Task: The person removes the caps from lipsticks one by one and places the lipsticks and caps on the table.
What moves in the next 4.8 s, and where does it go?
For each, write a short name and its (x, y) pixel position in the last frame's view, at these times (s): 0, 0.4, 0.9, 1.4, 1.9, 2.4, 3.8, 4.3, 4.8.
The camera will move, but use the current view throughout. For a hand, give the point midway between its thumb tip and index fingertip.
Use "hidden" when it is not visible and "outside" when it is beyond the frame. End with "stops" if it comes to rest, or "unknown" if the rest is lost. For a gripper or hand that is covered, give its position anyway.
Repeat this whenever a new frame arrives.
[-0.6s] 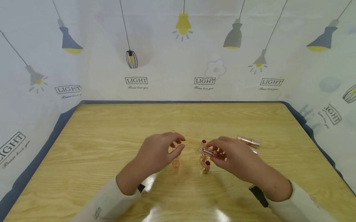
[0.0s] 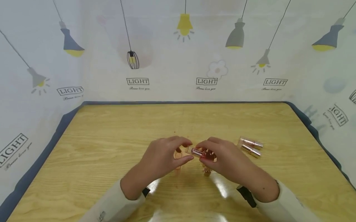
rose-gold lipstick tube: (201, 154) (199, 153) (198, 150) (198, 149) (197, 150) (197, 151) (200, 148) (213, 137) (208, 134)
clear pink lipstick cap: (192, 150) (190, 150) (189, 148) (189, 147) (189, 148) (188, 149) (186, 146) (184, 143) (177, 137)
left hand: (192, 149) (190, 149) (187, 147) (188, 148) (187, 148) (187, 148) (183, 146) (181, 143) (174, 138)
right hand: (198, 154) (197, 154) (198, 149) (199, 149) (198, 149) (199, 152) (202, 151) (213, 139) (208, 137)

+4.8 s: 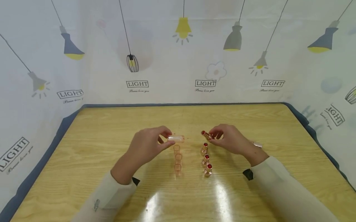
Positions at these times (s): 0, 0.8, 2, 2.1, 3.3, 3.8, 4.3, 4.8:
clear pink lipstick cap: (176, 138) (174, 138) (174, 130) (174, 129) (175, 136) (176, 139) stops
rose-gold lipstick tube: (251, 151) (251, 151) (251, 151) (251, 151) (251, 151) (249, 150) (247, 149) (243, 146)
clear pink lipstick cap: (243, 147) (243, 147) (243, 147) (243, 147) (243, 147) (241, 147) (240, 146) (235, 143)
left hand: (174, 139) (171, 140) (173, 130) (173, 131) (174, 139) (174, 143) stops
right hand: (208, 138) (204, 142) (209, 143) (209, 144) (242, 148) (246, 151) (245, 152) (239, 148)

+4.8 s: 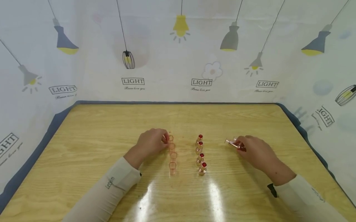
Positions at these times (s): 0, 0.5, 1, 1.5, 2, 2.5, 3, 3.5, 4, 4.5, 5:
rose-gold lipstick tube: (238, 145) (224, 138) (206, 140) (194, 145) (189, 144) stops
clear pink lipstick cap: (230, 142) (216, 136) (198, 137) (185, 143) (181, 143) stops
left hand: (169, 143) (165, 138) (168, 135) (184, 143) (183, 144) stops
right hand: (234, 147) (221, 140) (204, 141) (193, 146) stops

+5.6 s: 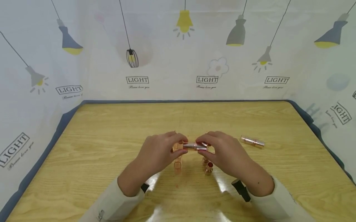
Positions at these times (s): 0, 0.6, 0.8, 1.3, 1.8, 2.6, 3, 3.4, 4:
rose-gold lipstick tube: (195, 146) (196, 146) (196, 145) (196, 146) (195, 146) (201, 140) (202, 138) (206, 133) (211, 128)
clear pink lipstick cap: (186, 146) (186, 145) (186, 145) (186, 146) (186, 145) (181, 140) (180, 136) (173, 127) (171, 128)
left hand: (187, 145) (187, 145) (187, 146) (187, 146) (187, 145) (182, 139) (179, 137) (173, 128) (172, 129)
right hand: (197, 147) (197, 147) (198, 146) (197, 147) (198, 146) (203, 141) (204, 140) (208, 135) (212, 130)

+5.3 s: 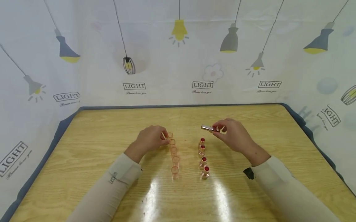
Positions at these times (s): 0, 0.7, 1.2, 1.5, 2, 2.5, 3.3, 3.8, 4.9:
rose-gold lipstick tube: (211, 129) (202, 133) (199, 133) (197, 134) (199, 134) stops
rose-gold lipstick with clear cap: (249, 145) (249, 145) (249, 145) (249, 145) hidden hidden (241, 145) (243, 146) (224, 145)
left hand: (169, 140) (170, 140) (170, 140) (170, 141) (170, 141) (171, 141) (170, 141) (170, 141) (164, 133)
right hand: (211, 131) (204, 136) (201, 137) (201, 137) (201, 138) (202, 138) (237, 140) (244, 145) (227, 145)

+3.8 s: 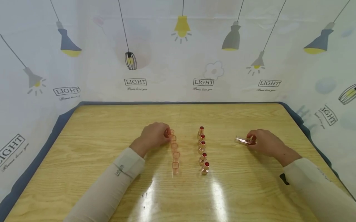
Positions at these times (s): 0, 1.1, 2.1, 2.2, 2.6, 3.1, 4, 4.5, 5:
rose-gold lipstick with clear cap: (245, 141) (227, 138) (198, 157) (198, 158) (198, 159) (197, 160) (198, 164) stops
left hand: (170, 137) (164, 130) (195, 156) (195, 157) (194, 158) (193, 159) (194, 162) (193, 164) (193, 165)
right hand: (244, 143) (227, 142) (199, 158) (199, 159) (199, 160) (198, 162) (199, 166) stops

